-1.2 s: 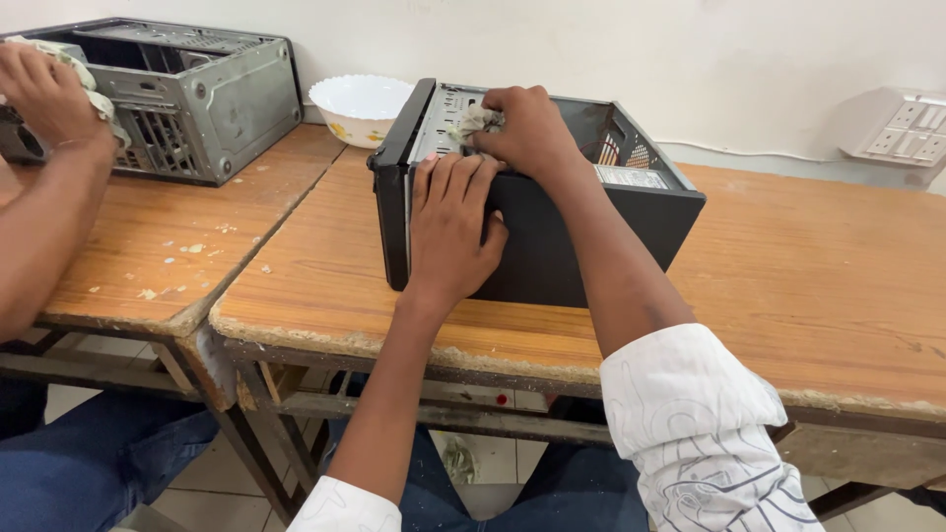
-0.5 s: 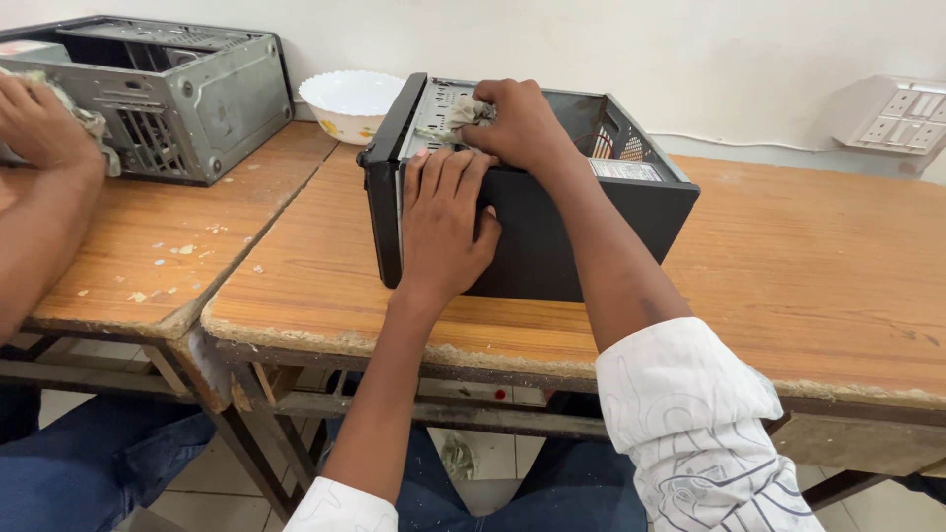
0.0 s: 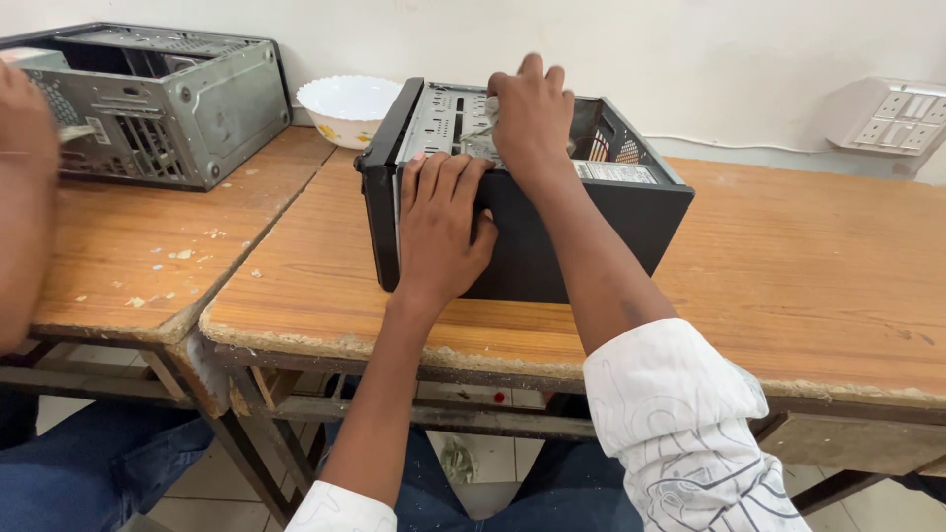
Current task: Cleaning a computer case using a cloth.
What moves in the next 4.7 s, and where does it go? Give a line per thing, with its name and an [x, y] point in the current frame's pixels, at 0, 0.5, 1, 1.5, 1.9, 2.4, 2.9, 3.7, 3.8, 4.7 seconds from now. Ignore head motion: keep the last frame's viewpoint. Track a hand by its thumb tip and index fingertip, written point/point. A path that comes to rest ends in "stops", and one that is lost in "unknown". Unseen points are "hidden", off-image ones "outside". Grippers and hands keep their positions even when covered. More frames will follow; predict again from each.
crumpled grey-green cloth: [485, 124] [472, 124] [474, 121] [473, 130] [471, 125] [473, 125] [475, 125] [474, 146] [477, 137] [477, 118]
right hand: [512, 114]/[496, 95] [464, 137]/[470, 120] [478, 135]/[474, 93] [472, 129]/[478, 121] [479, 134]/[474, 107] [475, 135]/[479, 115] [473, 125]/[485, 118] [480, 116]/[487, 109] [478, 120]/[488, 113] [486, 135]/[488, 93]

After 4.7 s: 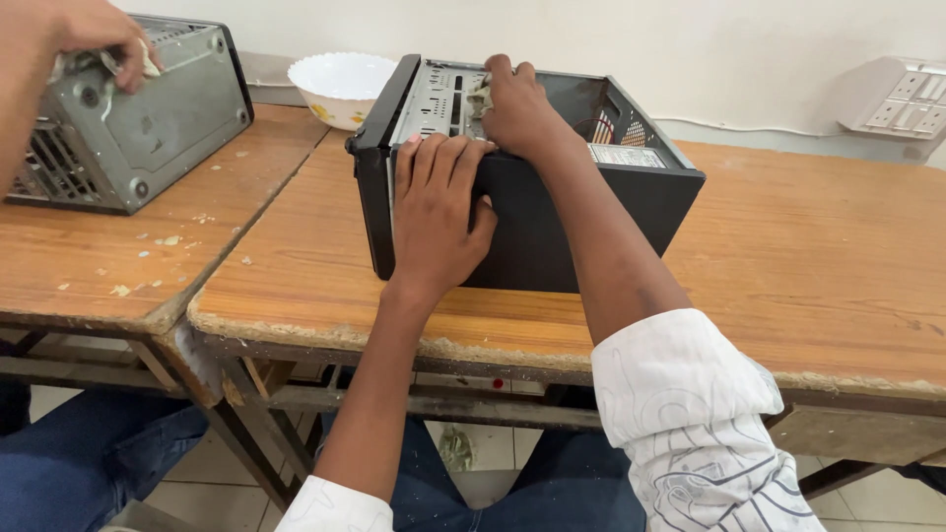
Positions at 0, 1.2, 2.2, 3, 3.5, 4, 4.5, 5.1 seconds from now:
crumpled grey-green cloth: [479, 99] [467, 113] [472, 93] [456, 95] [465, 103] [467, 113] stops
right hand: [488, 117]/[491, 72] [478, 119]/[465, 101] [473, 111]/[476, 63] [472, 112]/[454, 78] [477, 115]/[464, 83] [463, 109]/[464, 93] [464, 109]/[465, 93] [472, 118]/[466, 92]

